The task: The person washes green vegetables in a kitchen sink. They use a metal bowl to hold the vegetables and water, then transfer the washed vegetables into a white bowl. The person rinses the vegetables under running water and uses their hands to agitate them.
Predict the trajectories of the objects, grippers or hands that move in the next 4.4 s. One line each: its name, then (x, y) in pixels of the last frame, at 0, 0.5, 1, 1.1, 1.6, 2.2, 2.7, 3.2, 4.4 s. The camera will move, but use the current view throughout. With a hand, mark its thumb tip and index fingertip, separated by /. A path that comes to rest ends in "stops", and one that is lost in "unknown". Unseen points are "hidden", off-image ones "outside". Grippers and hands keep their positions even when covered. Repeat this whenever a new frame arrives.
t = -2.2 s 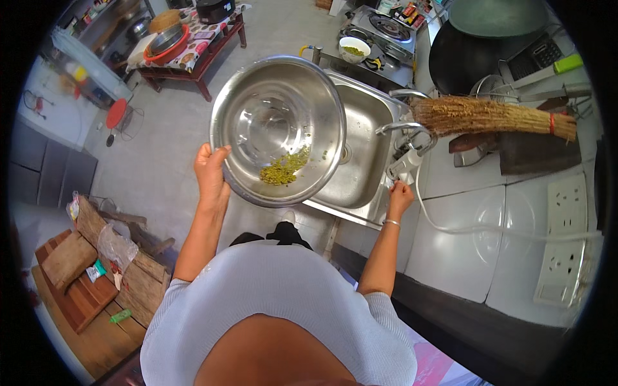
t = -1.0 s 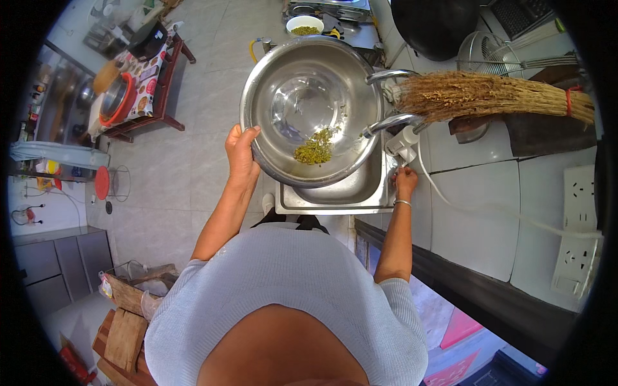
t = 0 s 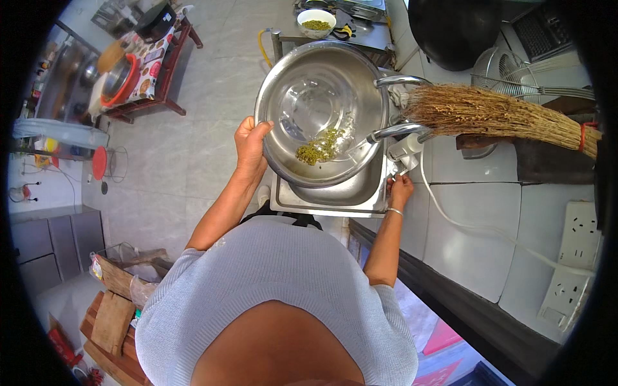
large steel basin: (322, 114) (310, 116) (268, 98) (253, 91) (217, 56) outside outside outside outside
small heap of green beans: (319, 148) (308, 150) (262, 127) (246, 120) (241, 95) (257, 34) (281, 10) (311, 1) outside
left hand: (270, 122)/(263, 127) (261, 126)/(253, 132) (227, 108)/(215, 114) (216, 102)/(204, 108) (182, 73)/(177, 78) (207, 4)/(201, 7) outside outside outside
right hand: (397, 173)/(396, 175) (405, 170)/(401, 173) (332, 145)/(336, 140) (317, 123)/(323, 115) (219, 106)/(225, 97) (269, 25)/(278, 18) (274, 14)/(279, 14) (293, 6)/(296, 8) (312, 16)/(314, 13)

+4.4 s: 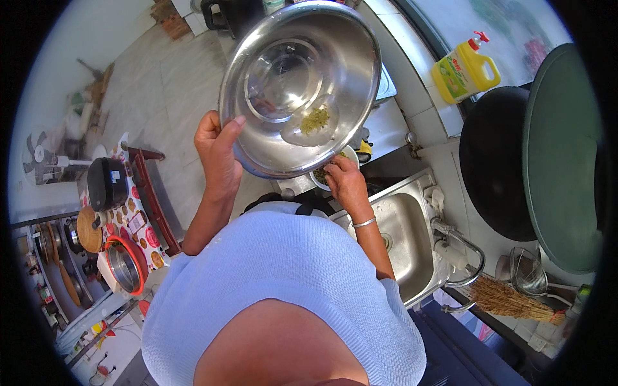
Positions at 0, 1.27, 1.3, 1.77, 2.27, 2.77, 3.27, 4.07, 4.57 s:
small heap of green beans: (315, 121) (324, 126) (324, 126) (315, 135) (308, 126) (307, 124) (313, 127) (320, 131) (325, 174)
left hand: (238, 117)/(225, 130) (242, 128)/(228, 140) (242, 128)/(228, 140) (238, 127)/(225, 141) (241, 124)/(229, 136) (237, 122)/(225, 136) (247, 126)/(232, 141) (240, 121)/(230, 132) (241, 119)/(230, 131)
right hand: (330, 174)/(332, 169) (310, 154)/(311, 152) (310, 154)/(311, 152) (308, 162)/(311, 161) (326, 170)/(327, 168) (335, 156)/(334, 148) (311, 140)/(314, 134) (304, 164)/(305, 164) (314, 173)/(317, 170)

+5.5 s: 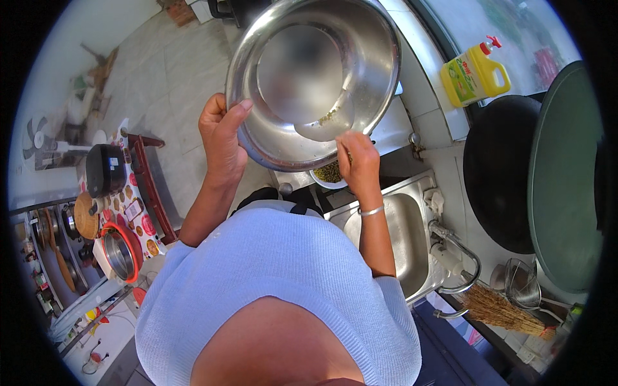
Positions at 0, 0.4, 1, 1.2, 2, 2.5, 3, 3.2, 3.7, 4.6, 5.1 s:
right hand: (341, 144)/(341, 139) (314, 133)/(317, 128) (305, 162)/(300, 163) (315, 166)/(306, 165) (338, 174)/(335, 167) (335, 124)/(332, 118) (323, 162)/(319, 161) (322, 165)/(318, 162) (328, 169)/(322, 162) (342, 125)/(340, 120) (324, 155)/(321, 154)

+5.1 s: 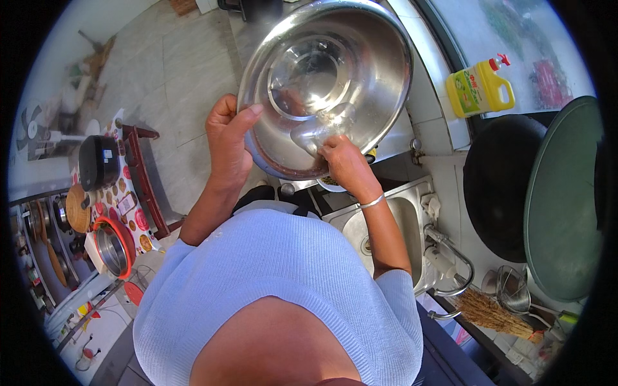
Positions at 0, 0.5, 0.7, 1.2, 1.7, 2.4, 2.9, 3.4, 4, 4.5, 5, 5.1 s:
large steel basin: (324, 88) (322, 84) (322, 83) (324, 81) (322, 87) (312, 123) (372, 205) (404, 246) (400, 240) (400, 239) (402, 265) (399, 264)
left hand: (257, 105)/(239, 119) (249, 102)/(240, 106) (249, 102)/(242, 105) (254, 93)/(240, 103) (246, 97)/(233, 105) (237, 126)/(225, 131) (304, 197)/(294, 196) (376, 275)/(367, 278) (379, 298)/(368, 302) (383, 305)/(376, 307) (374, 262)/(366, 264) (372, 258)/(365, 260)
right hand: (330, 158)/(327, 157) (326, 172)/(320, 164) (328, 172)/(324, 166) (344, 178)/(342, 173) (348, 163)/(349, 157) (310, 172)/(308, 170) (369, 245)/(381, 240) (380, 268)/(378, 264) (370, 244)/(374, 232) (359, 225)/(365, 218) (386, 258)/(388, 256) (385, 266)/(392, 265)

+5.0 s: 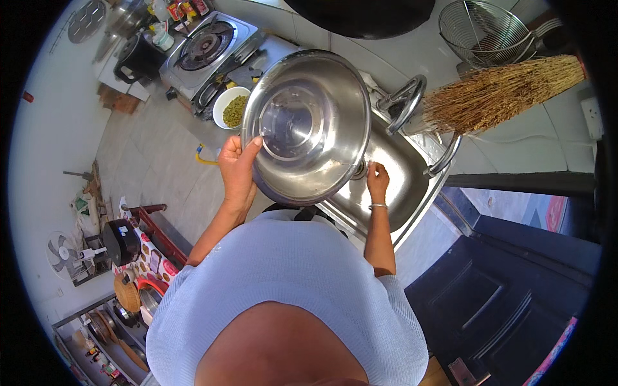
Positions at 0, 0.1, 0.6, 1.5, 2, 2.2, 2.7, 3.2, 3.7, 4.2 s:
large steel basin: (306, 127) (307, 129) (339, 150) (352, 167) (360, 172) (364, 178) (364, 175) (360, 170) (367, 174) (347, 159)
chrome tap handle: hidden hidden (433, 148) (423, 140) hidden hidden hidden hidden hidden hidden
left hand: (259, 139)/(253, 145) (258, 138)/(254, 144) (284, 144)/(284, 143) (283, 153)/(302, 153) (300, 156)/(316, 156) (308, 159)/(323, 160) (305, 155)/(320, 156) (308, 152)/(321, 153) (311, 154)/(324, 156) (280, 140)/(299, 141)
right hand: (370, 166)/(374, 164) (380, 177)/(388, 172) (432, 145)/(434, 147) (424, 137)/(425, 138) (384, 170)/(388, 169) (377, 154)/(379, 158) (359, 206)/(361, 205) (328, 192)/(328, 193) (323, 141)/(330, 129) (395, 181)/(400, 184)

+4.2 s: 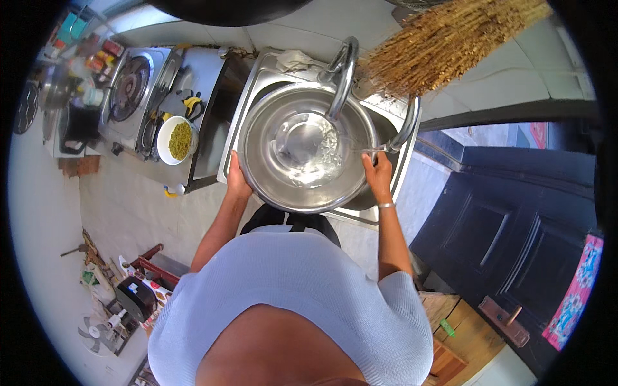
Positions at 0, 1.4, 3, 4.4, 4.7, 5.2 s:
large steel basin: (307, 147) (281, 145) (326, 147) stops
white bowl of green beans: (178, 140) (178, 140) (178, 140) (350, 150) stops
left hand: (233, 151)/(253, 145) (242, 140)/(256, 137) (227, 167)/(224, 169) (334, 163)/(338, 140) (336, 164)/(338, 145) (332, 150)/(333, 144)
right hand: (365, 153)/(372, 153) (316, 159)/(317, 158) (367, 170)/(370, 177) (374, 183)/(375, 180) (380, 185)/(381, 183) (330, 154)/(338, 140)

